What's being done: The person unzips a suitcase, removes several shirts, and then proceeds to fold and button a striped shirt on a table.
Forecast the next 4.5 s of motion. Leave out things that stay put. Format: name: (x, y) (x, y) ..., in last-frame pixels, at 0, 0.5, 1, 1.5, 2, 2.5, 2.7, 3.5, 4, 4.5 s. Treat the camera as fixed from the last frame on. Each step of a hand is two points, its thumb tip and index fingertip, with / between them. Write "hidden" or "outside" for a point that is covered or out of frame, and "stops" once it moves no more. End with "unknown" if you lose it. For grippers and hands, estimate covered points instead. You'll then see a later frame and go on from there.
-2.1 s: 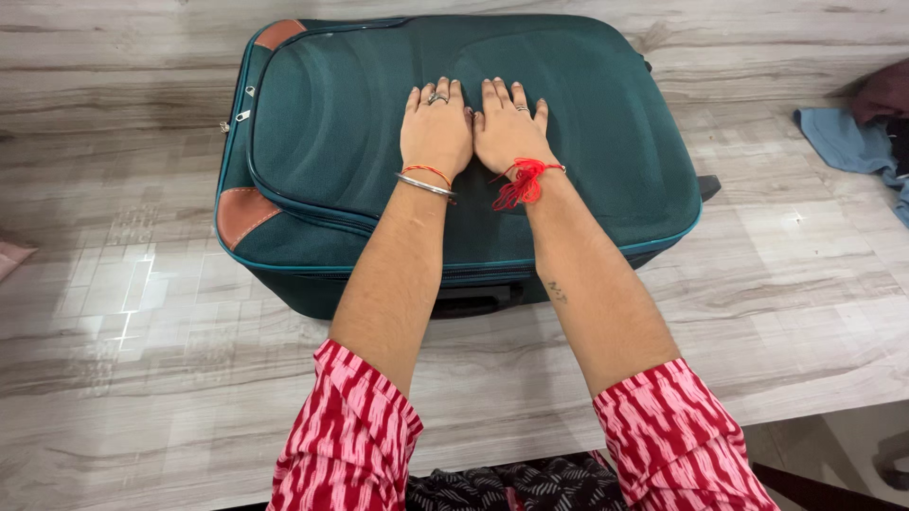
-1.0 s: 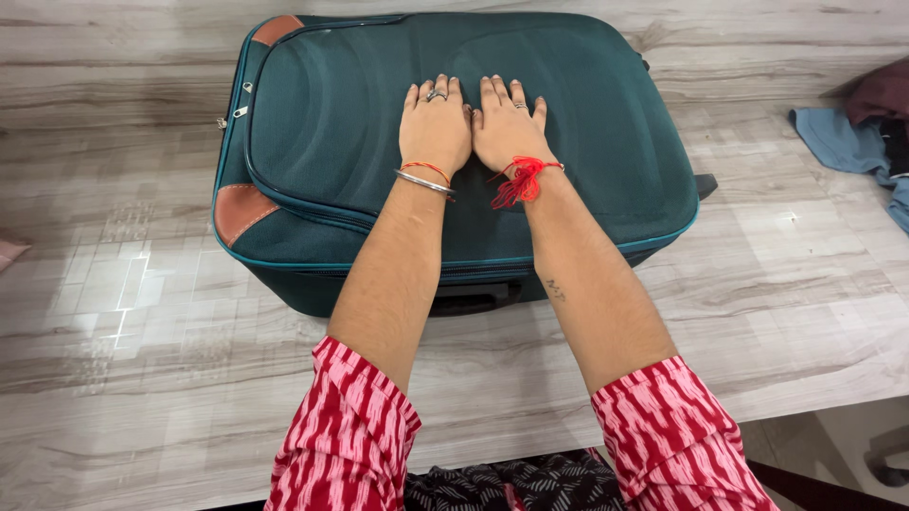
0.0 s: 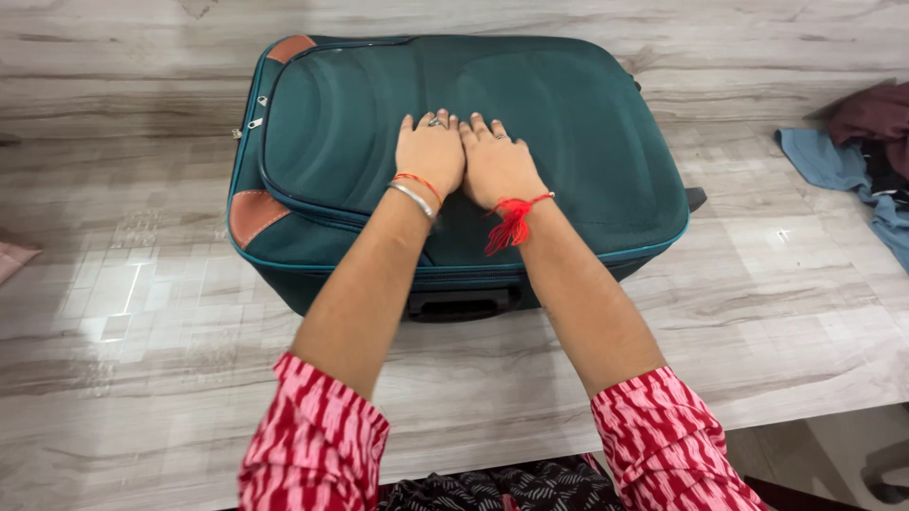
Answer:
teal suitcase: (459, 175) (459, 175) (472, 184) (465, 182) (463, 183) (466, 187) (465, 188) (437, 203) (427, 197) (443, 187)
left hand: (456, 139)/(453, 115) (250, 163)/(246, 142) (249, 145)/(253, 128) (236, 148)/(239, 155) (213, 257)/(225, 256) (341, 301)/(325, 311) (350, 299)/(335, 307) (295, 269)/(309, 290) (339, 220)/(322, 213) (423, 241)/(409, 222)
right hand: (464, 164)/(463, 120) (452, 194)/(449, 150) (452, 195)/(451, 155) (452, 195)/(446, 152) (453, 195)/(447, 152) (450, 194)/(446, 154) (453, 200)/(441, 158) (317, 313)/(317, 300) (381, 307)/(365, 294) (563, 293)/(540, 281)

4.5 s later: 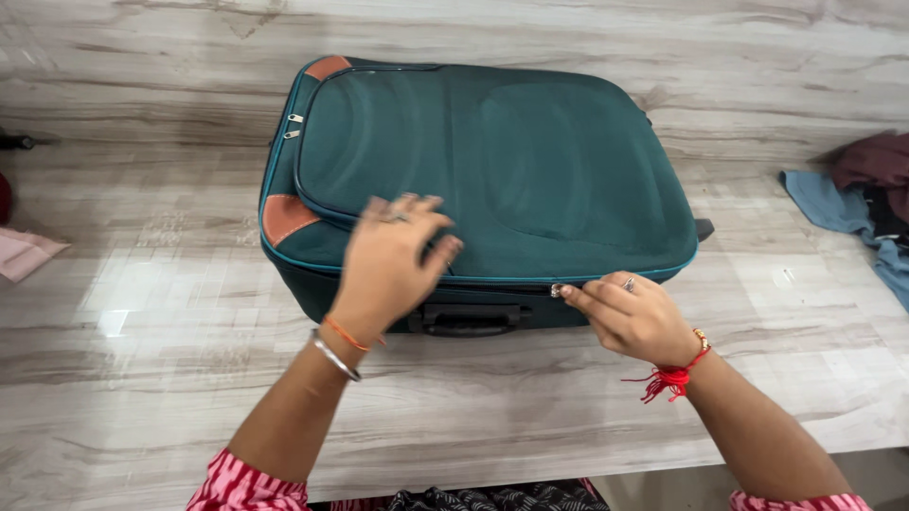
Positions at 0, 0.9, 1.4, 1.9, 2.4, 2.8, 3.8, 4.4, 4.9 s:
teal suitcase: (477, 196) (467, 189) (454, 184) (459, 186) (459, 196) (469, 199) (469, 208) (482, 211) (485, 211)
left hand: (457, 244)/(443, 227) (561, 274)/(554, 238) (563, 262)/(554, 234) (584, 249)/(556, 242) (654, 308)/(659, 254) (670, 297)/(656, 256) (650, 298)/(665, 262) (670, 312)/(682, 276) (660, 315)/(674, 281)
right hand: (586, 300)/(565, 288) (629, 277)/(635, 276) (685, 245)/(692, 243) (674, 278)/(666, 274) (687, 295)/(689, 288) (692, 306)/(692, 299) (682, 151)/(679, 152) (651, 94)/(649, 97) (623, 87)/(623, 89)

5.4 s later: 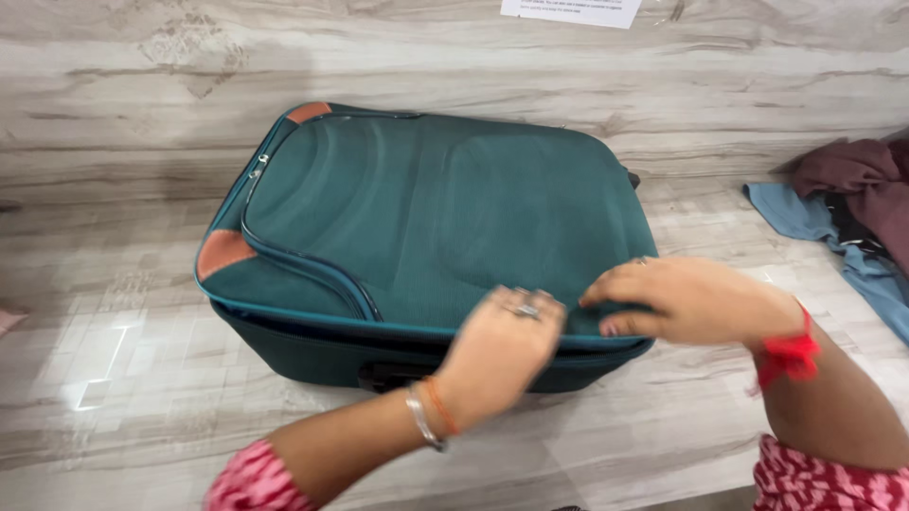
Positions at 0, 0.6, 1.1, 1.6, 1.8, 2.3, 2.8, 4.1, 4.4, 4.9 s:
teal suitcase: (433, 248) (472, 243) (482, 239) (471, 250) (471, 251) (482, 247) (496, 243) (668, 250) (664, 240) (659, 241)
left hand: (534, 342)/(546, 315) (460, 146)/(461, 83) (501, 173)/(470, 147) (502, 178)/(471, 151) (502, 179)/(470, 152) (474, 190)/(443, 170) (382, 264)/(368, 206) (525, 315)/(474, 245) (508, 302)/(464, 234) (521, 233)/(470, 187)
right hand: (599, 330)/(581, 301) (717, 68)/(712, 37) (649, 62)/(625, 8) (605, 90)/(634, 8) (611, 90)/(639, 7) (655, 79)/outside (658, 68)/outside (579, 93)/(603, 29) (589, 110)/(602, 45) (590, 187)/(617, 150)

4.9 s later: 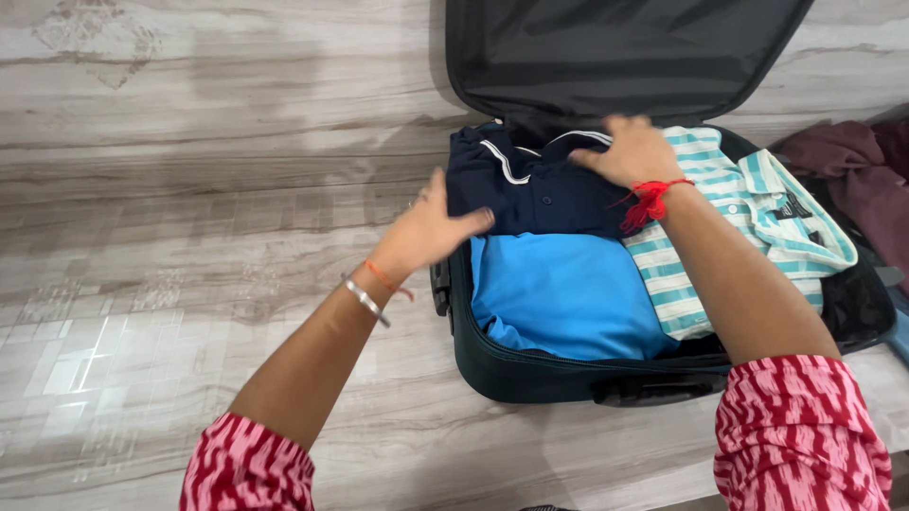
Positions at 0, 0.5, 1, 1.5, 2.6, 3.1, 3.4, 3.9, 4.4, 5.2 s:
navy polo shirt with white trim: (547, 187) (525, 177) outside (188, 430) (204, 372) (206, 377) (215, 377) (209, 379) (158, 387) (159, 397)
left hand: (489, 227)/(437, 174) (480, 172)/(463, 157) (172, 171)/(176, 126) (244, 337)/(231, 314) (316, 335)/(321, 326) (321, 331)/(318, 326) (318, 331)/(324, 318) (316, 326)/(321, 322) (294, 312)/(296, 296) (322, 342)/(331, 324)
right hand: (567, 173)/(597, 131) (593, 174)/(621, 150) (439, 155)/(465, 116) (393, 332)/(410, 305) (336, 324)/(337, 316) (328, 340)/(333, 321) (330, 336)/(340, 322) (332, 335)/(331, 325) (339, 324)/(330, 314) (337, 332)/(334, 325)

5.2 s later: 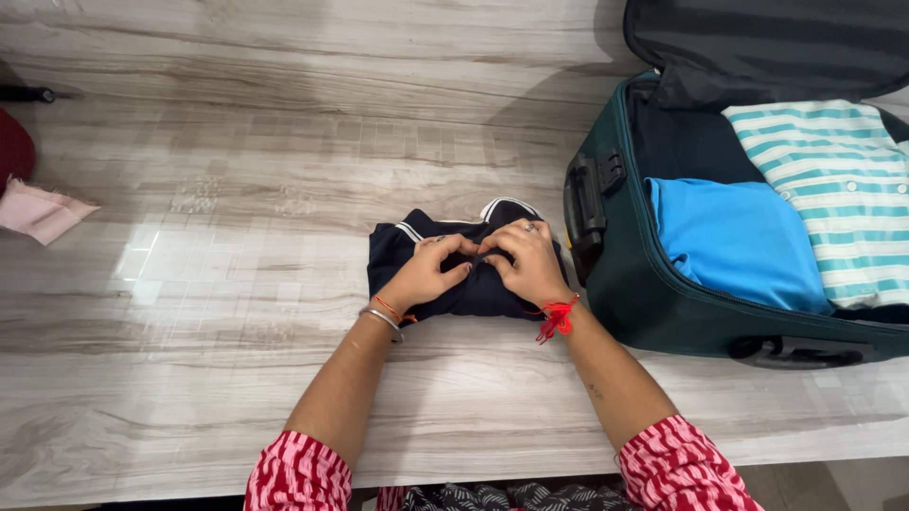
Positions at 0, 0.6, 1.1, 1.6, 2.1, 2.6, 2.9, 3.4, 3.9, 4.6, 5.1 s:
navy polo shirt with white trim: (469, 270) (468, 266) (468, 269) (461, 297) (459, 232) (427, 272) (424, 277) (390, 274) (386, 275) (359, 264) (355, 252)
left hand: (469, 268)/(477, 252) (471, 275)/(474, 262) (462, 253)/(461, 233) (405, 270)/(388, 263) (384, 205)/(375, 180) (309, 207)/(304, 210) (345, 284)/(330, 252) (346, 194)/(321, 174) (345, 199)/(331, 176) (290, 219)/(269, 215) (292, 223)/(269, 215)
right hand: (486, 260)/(485, 253) (478, 276)/(480, 266) (506, 243)/(523, 210) (500, 288)/(509, 249) (527, 233)/(541, 210) (483, 263)/(495, 221) (466, 290)/(495, 255) (407, 259)/(443, 222) (443, 200)/(436, 189) (496, 207)/(500, 189) (498, 176)/(508, 170)

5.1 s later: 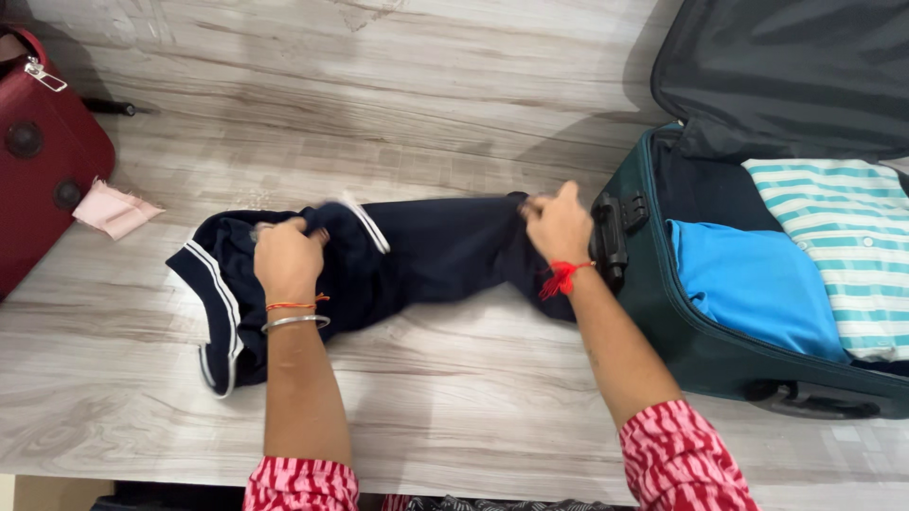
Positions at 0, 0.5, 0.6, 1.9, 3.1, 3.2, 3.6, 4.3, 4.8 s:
navy polo shirt with white trim: (384, 270) (483, 177) (488, 223) (515, 249) (504, 243) (504, 242) (504, 241) (529, 238) (539, 314)
left hand: (330, 238)/(309, 229) (431, 318)/(469, 292) (480, 409)/(523, 387) (432, 292)/(431, 275) (466, 286)/(451, 282) (466, 286)/(451, 280) (464, 285)/(451, 281) (519, 335)/(514, 299) (463, 355)/(478, 312)
right hand: (523, 210)/(532, 205) (633, 93)/(652, 80) (635, 113)/(653, 87) (509, 361)/(518, 314) (495, 323)/(503, 300) (498, 322)/(504, 298) (516, 314)/(511, 291) (502, 329)/(511, 292) (584, 394)/(589, 380)

